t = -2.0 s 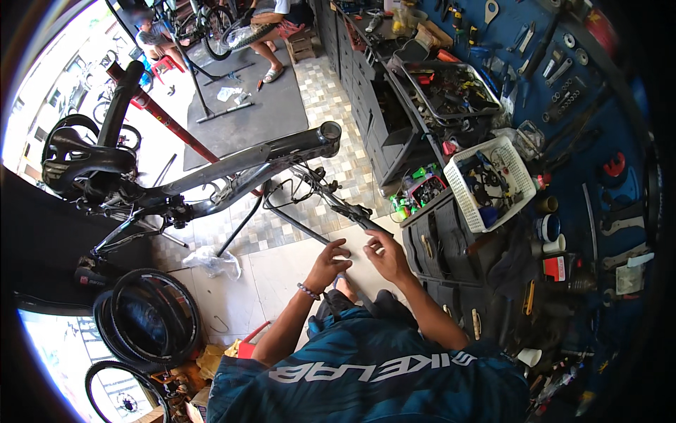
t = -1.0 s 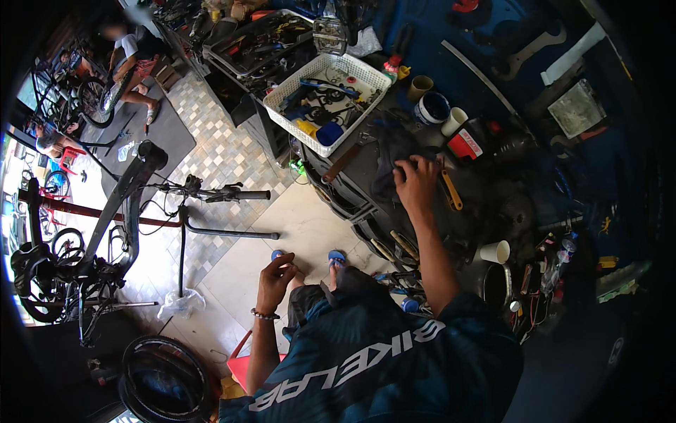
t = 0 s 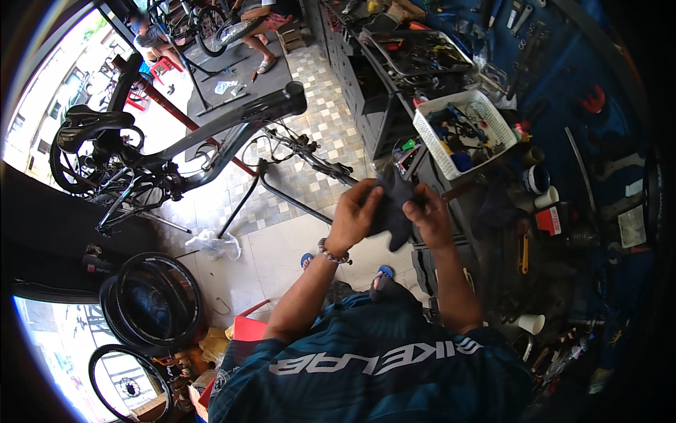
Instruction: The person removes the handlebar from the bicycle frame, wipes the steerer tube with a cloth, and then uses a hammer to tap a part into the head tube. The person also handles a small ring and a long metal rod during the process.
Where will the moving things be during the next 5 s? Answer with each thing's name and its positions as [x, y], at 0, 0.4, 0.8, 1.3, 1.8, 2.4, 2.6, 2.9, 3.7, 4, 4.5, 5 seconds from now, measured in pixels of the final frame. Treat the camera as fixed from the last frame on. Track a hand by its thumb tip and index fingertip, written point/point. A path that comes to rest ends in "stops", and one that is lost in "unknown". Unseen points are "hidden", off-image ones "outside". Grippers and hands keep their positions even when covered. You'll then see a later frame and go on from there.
dark grey-purple cloth: [394, 206] [260, 227] [261, 145] [243, 140] [257, 130] [277, 110] [271, 98] [283, 104] [296, 102] [348, 102] [278, 100] [296, 122]
left hand: [380, 191]/[380, 190] [272, 179]/[268, 173] [206, 115]/[203, 121] [206, 122]/[205, 134] [205, 123]/[205, 133] [205, 123]/[204, 134] [207, 123]/[206, 134] [223, 136]/[206, 139] stops
right hand: [404, 207]/[408, 198] [292, 223]/[289, 217] [294, 144]/[314, 132] [257, 133]/[266, 134] [282, 121]/[290, 125] [312, 99]/[319, 101] [247, 131]/[258, 116] [289, 86]/[305, 94] [309, 84]/[313, 82] [365, 84]/[371, 80] [308, 87]/[311, 90] [304, 126]/[314, 118]

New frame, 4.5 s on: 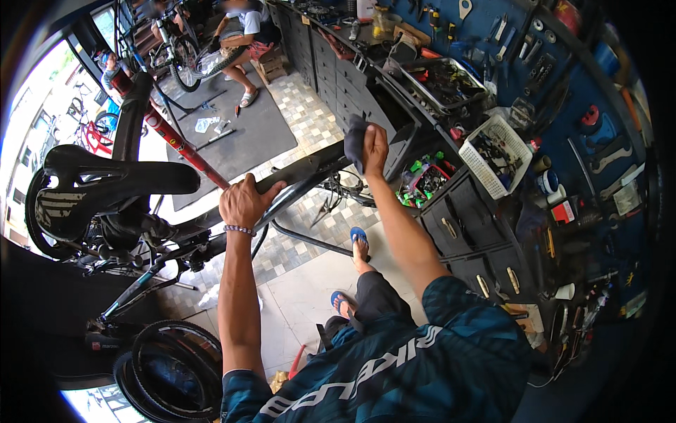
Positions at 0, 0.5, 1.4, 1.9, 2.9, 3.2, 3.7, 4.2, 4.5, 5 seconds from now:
dark grey-purple cloth: [356, 143] [360, 167] [361, 162] [390, 194] [356, 168] [358, 166] [328, 154] [342, 155] [346, 156] [353, 148]
black bicycle frame: [254, 196] [253, 196] [254, 193] [252, 195] [296, 165] [294, 161] [288, 152] stops
left hand: [282, 184]/[251, 191] [278, 184]/[248, 191] [276, 185]/[246, 191] [276, 184]/[246, 192] [343, 148]/[341, 156] [342, 152]/[342, 160] [349, 147]/[329, 158] [346, 149]/[328, 156] stops
right hand: [368, 126]/[365, 127] [354, 166]/[360, 156] [350, 162]/[359, 128] [389, 178]/[396, 174] [351, 149]/[343, 167] [353, 145]/[357, 168] [349, 143]/[328, 170] [358, 147]/[343, 164] [364, 146]/[349, 163] [369, 137]/[357, 154]

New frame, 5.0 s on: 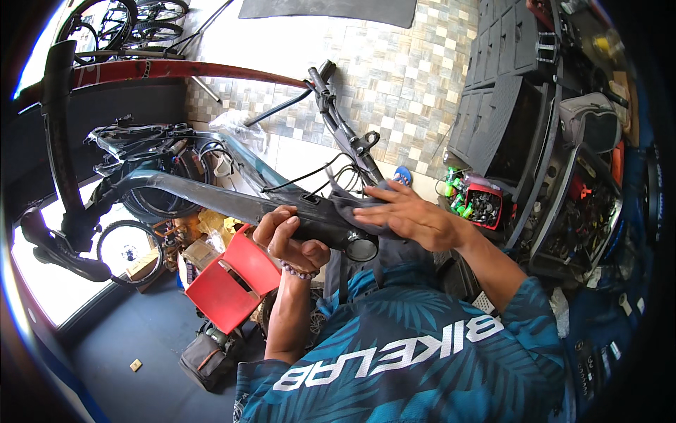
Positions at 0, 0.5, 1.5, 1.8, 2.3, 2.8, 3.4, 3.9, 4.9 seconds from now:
dark grey-purple cloth: [359, 211] [300, 195] [393, 229] [416, 219] [339, 193] [354, 267] [335, 212] [343, 259] [430, 218]
black bicycle frame: [227, 201] [225, 203] [230, 207] [230, 212] [177, 190] [184, 191] [185, 189] [198, 190] [216, 194]
left hand: [311, 252]/[287, 219] [308, 256]/[264, 218] [302, 250]/[262, 210] [220, 238]/[212, 206] [207, 171]/[224, 180] [212, 168]/[224, 180] [207, 165]/[225, 175] stops
right hand: [389, 224]/[357, 220] [331, 217]/[302, 204] [405, 213]/[377, 213] [443, 171]/[421, 186] [271, 242]/[248, 208] [305, 231]/[284, 188] [283, 228]/[242, 205] [340, 240]/[361, 186] [441, 200]/[436, 189]

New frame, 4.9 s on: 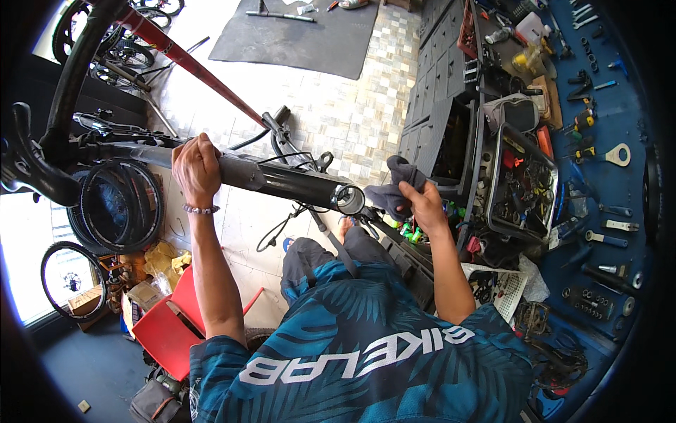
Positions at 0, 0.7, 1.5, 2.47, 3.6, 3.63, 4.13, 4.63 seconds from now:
dark grey-purple cloth: [396, 188] [379, 204] [394, 341] [460, 360] [446, 408] [446, 408] hidden hidden
black cloth: hidden hidden [510, 285] [511, 254] [470, 351] [447, 346] [351, 301] [419, 307]
black bicycle frame: [206, 166] [217, 165] [201, 156] stops
left hand: [203, 135]/[212, 156] [203, 136]/[211, 154] [277, 140]/[275, 126] [486, 230]/[486, 227] [518, 311]/[507, 286] [495, 311]/[489, 286] [349, 247]/[347, 227] [321, 200]/[322, 157]
right hand: [401, 184]/[394, 178] [380, 216]/[376, 202] [417, 321]/[408, 316] [467, 362]/[474, 361] [463, 317]/[507, 305] [452, 306]/[491, 294] [377, 292]/[391, 283] [455, 236]/[431, 222]

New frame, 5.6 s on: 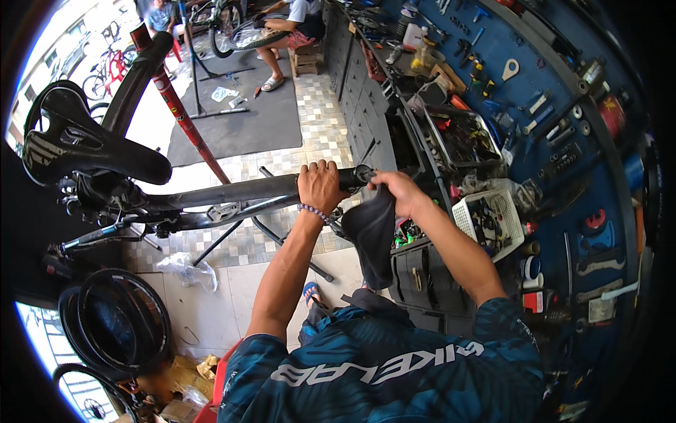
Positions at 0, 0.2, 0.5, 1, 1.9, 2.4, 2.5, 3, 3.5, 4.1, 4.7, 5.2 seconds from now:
black cloth: [372, 231] [361, 210] [373, 212] [371, 160] [358, 228] [355, 223] [361, 227] [361, 240] [338, 210] [332, 215] stops
black bicycle frame: [238, 195] [235, 194] [240, 197] [239, 195] [249, 197] [244, 193] [245, 193] [254, 191] [261, 189] [264, 189] [270, 184] [272, 180]
left hand: [347, 192]/[329, 173] [346, 192]/[331, 174] [348, 196]/[334, 176] [347, 196]/[333, 176] [334, 202]/[319, 178] stops
right hand: [371, 176]/[366, 180] [367, 169]/[365, 177] [386, 191]/[373, 183] [384, 181]/[376, 179] [329, 220]/[332, 201] [324, 215]/[319, 204] [332, 214]/[326, 205] [327, 202]/[324, 196] [329, 190]/[322, 186] [334, 188]/[328, 187] [324, 207]/[326, 200] [334, 204]/[333, 201]

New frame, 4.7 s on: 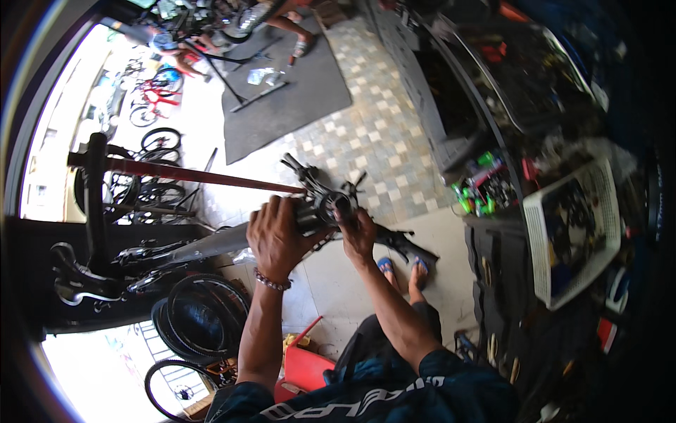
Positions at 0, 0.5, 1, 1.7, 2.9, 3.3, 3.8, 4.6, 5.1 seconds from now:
black cloth: [349, 220] [356, 219] [372, 223] [419, 203] [340, 228] [345, 238] [372, 233] [350, 245] [347, 233]
black bicycle frame: [224, 242] [216, 244] [211, 248] [211, 248] [221, 239] [221, 239] [222, 241] [215, 237] [224, 228]
left hand: [330, 230]/[296, 207] [329, 227]/[298, 207] [355, 232]/[337, 182] [404, 149]/[430, 129] [305, 235]/[285, 208] [309, 236]/[286, 210] [315, 235]/[289, 213] [317, 229]/[287, 208] [314, 222]/[283, 205]
right hand: [337, 216]/[341, 206] [355, 206]/[356, 199] [367, 231]/[369, 216] [422, 208]/[461, 126] [315, 245]/[319, 211] [335, 246]/[325, 230] [381, 175]/[353, 213] [393, 182]/[358, 219] [366, 215]/[331, 214]

